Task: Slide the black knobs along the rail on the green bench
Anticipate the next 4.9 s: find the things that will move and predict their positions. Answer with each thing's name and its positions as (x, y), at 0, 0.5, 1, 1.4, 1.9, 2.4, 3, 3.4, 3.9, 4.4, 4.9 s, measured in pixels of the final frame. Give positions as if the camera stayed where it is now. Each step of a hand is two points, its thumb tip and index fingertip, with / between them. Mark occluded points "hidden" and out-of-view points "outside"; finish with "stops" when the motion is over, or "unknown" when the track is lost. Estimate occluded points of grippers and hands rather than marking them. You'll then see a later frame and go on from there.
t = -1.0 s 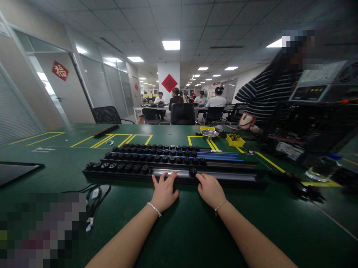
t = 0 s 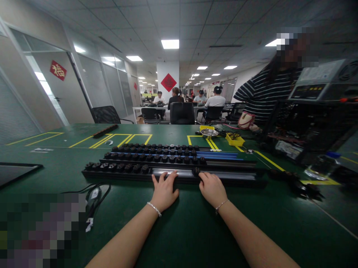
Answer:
black round knob: (196, 172) (197, 172) (199, 172) (200, 172) (201, 172) (202, 172) (204, 172) (205, 172) (207, 173) stops
right hand: (202, 181)/(199, 178) (203, 181)/(200, 178) (203, 179)/(202, 178) (203, 179)/(202, 178) (204, 178)/(204, 179) (205, 178)/(205, 180) (202, 173)/(208, 177) (203, 173)/(206, 175) (205, 173)/(208, 175) stops

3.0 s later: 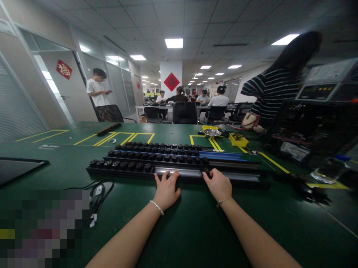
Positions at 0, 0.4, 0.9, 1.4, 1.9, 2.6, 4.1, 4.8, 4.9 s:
black round knob: (206, 172) (207, 172) (210, 173) (211, 173) (212, 173) (214, 173) (218, 173) (221, 173) (221, 173)
right hand: (205, 173)/(210, 177) (205, 173)/(209, 175) (208, 173)/(211, 175) (209, 173)/(212, 175) (209, 173)/(213, 175) (212, 173)/(216, 176) (216, 172)/(220, 177) stops

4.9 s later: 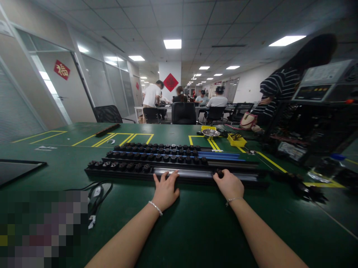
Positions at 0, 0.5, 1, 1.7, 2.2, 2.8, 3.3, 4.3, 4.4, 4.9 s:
black round knob: (219, 173) (221, 173) (224, 174) (226, 174) (227, 174) (228, 175) (230, 174) (234, 175) stops
right hand: (217, 173)/(220, 177) (218, 173)/(222, 177) (220, 173)/(224, 177) (222, 173)/(225, 177) (223, 175)/(226, 177) (224, 174)/(227, 177) (226, 174)/(229, 177) (230, 174)/(234, 177) stops

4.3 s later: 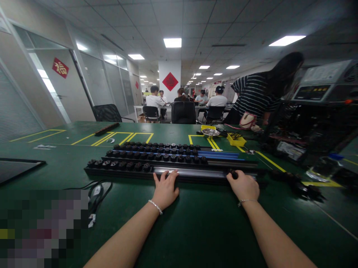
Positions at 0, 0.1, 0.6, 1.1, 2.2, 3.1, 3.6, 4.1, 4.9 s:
black round knob: (234, 174) (234, 174) (235, 174) (237, 174) (240, 174) (242, 175) (243, 175) (245, 174) (249, 175)
right hand: (230, 173)/(234, 176) (230, 173)/(234, 176) (232, 173)/(235, 175) (233, 173)/(237, 175) (237, 173)/(240, 176) (238, 173)/(242, 175) (239, 173)/(243, 176) (240, 173)/(245, 175) (244, 173)/(250, 175)

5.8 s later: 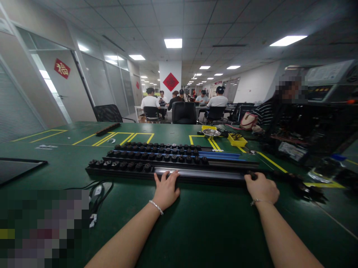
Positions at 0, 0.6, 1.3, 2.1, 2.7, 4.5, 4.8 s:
black round knob: (253, 176) (257, 176) (261, 177) (268, 178) (280, 180) (273, 175) hidden
right hand: (249, 174)/(254, 175) (253, 174)/(258, 176) (255, 175)/(260, 177) (262, 175)/(267, 176) (275, 177)/(280, 179) (269, 174)/(271, 171) (238, 176)/(235, 171)

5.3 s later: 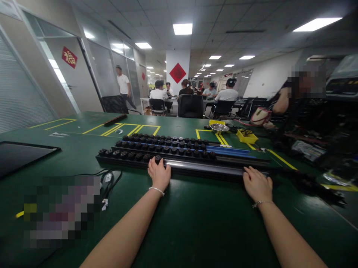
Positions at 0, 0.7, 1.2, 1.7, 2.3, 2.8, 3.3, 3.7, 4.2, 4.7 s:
black round knob: (158, 159) (160, 159) (162, 159) (164, 160) (167, 160) (168, 161) (170, 161) (171, 161) (172, 161) (174, 161)
left hand: (167, 165)/(162, 159) (169, 165)/(165, 160) (171, 166)/(167, 161) (173, 167)/(169, 161) (175, 169)/(172, 162) (177, 170)/(173, 162) (177, 170)/(175, 162) unknown

